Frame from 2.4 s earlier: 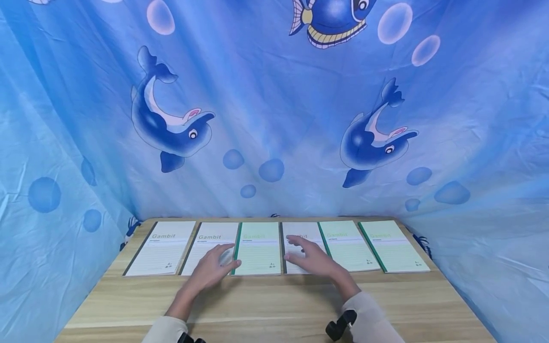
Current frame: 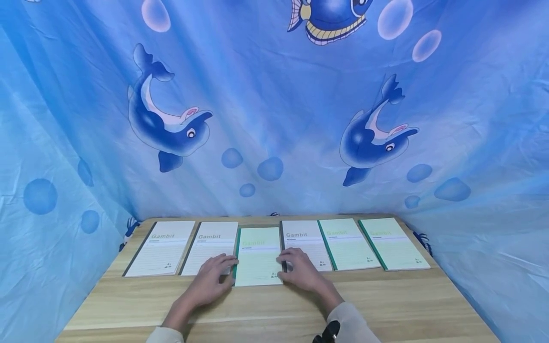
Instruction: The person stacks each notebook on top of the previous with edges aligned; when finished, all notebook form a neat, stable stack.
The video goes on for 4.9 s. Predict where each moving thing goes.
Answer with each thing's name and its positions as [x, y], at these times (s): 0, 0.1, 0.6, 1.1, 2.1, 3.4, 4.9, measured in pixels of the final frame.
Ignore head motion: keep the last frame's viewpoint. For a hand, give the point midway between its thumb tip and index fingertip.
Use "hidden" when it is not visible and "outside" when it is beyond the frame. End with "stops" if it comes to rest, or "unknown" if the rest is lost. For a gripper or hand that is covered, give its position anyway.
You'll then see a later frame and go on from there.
green notebook: [258, 256] [258, 257] [259, 263] [260, 264] [259, 263] [257, 252] [298, 240]
left hand: [230, 273] [230, 273] [230, 282] [230, 287] [227, 287] [221, 275] [269, 260]
right hand: [272, 271] [272, 271] [273, 278] [278, 284] [279, 285] [276, 277] [319, 254]

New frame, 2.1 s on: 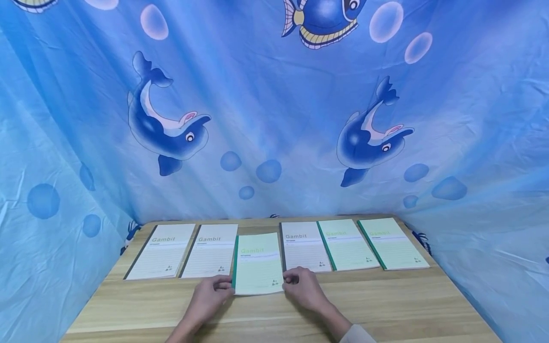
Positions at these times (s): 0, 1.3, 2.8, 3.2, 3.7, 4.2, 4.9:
green notebook: [258, 264] [256, 253] [296, 240] [304, 244] stops
left hand: [226, 288] [220, 277] [268, 261] [279, 266] stops
right hand: [278, 286] [275, 277] [318, 254] [327, 258] [327, 261] stops

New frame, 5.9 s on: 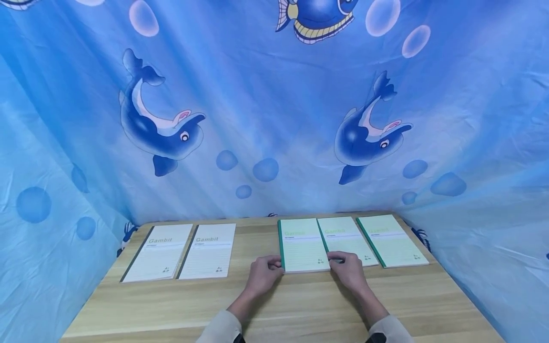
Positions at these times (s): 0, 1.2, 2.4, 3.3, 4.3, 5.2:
green notebook: [347, 241] [347, 241] [347, 241] [347, 244] [350, 251] [353, 257]
left hand: [277, 268] [229, 253] [334, 258] [334, 271] [336, 280] [337, 283]
right hand: [326, 261] [319, 249] [370, 252] [371, 264] [377, 269] [378, 275]

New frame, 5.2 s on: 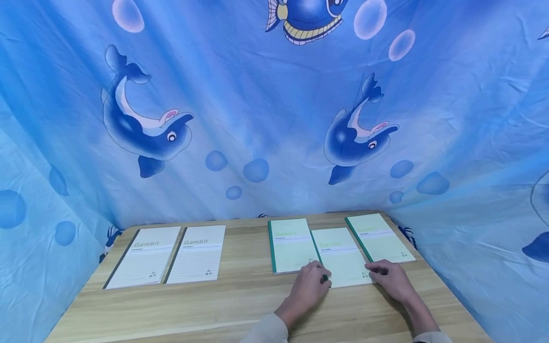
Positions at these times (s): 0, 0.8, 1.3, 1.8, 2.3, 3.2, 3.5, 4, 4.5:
green notebook: [341, 256] [344, 262] [346, 263] [347, 264] [348, 263] [346, 253] [339, 247] [317, 239] [298, 238]
left hand: [327, 282] [324, 283] [325, 281] [326, 280] [326, 277] [323, 268] [315, 261] [290, 254] [272, 252]
right hand: [366, 273] [366, 274] [369, 273] [370, 272] [370, 270] [369, 258] [363, 253] [339, 244] [317, 242]

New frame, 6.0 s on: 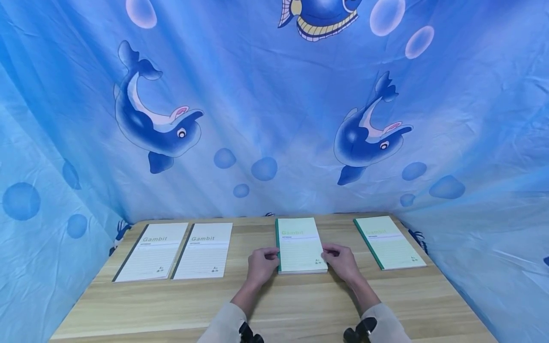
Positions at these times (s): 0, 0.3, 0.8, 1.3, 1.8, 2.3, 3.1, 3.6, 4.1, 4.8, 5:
left hand: [274, 259] [273, 259] [269, 258] [221, 246] [179, 256] [167, 263] [170, 268] [171, 270] [171, 269] [171, 272] [171, 274]
right hand: [319, 253] [319, 254] [320, 252] [305, 238] [258, 242] [228, 254] [217, 268] stops

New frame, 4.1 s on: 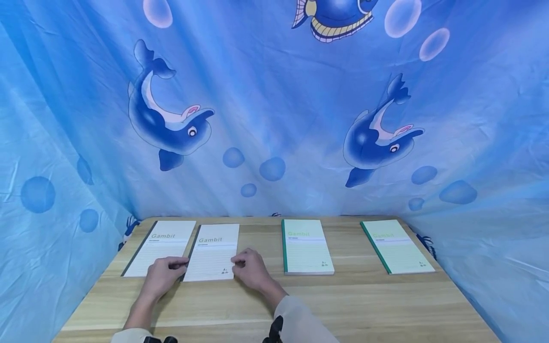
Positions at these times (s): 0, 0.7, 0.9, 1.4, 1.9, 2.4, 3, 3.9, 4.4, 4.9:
white notebook with dark spine: [212, 252] [213, 255] [213, 258] [214, 259] [214, 259] [215, 256] [214, 247] [215, 246] [223, 245] [252, 242]
left hand: [178, 266] [179, 269] [179, 271] [181, 267] [182, 264] [183, 259] [183, 251] [181, 251] [190, 250] [218, 247]
right hand: [226, 268] [228, 267] [228, 269] [233, 264] [234, 262] [235, 262] [230, 256] [232, 252] [242, 249] [270, 245]

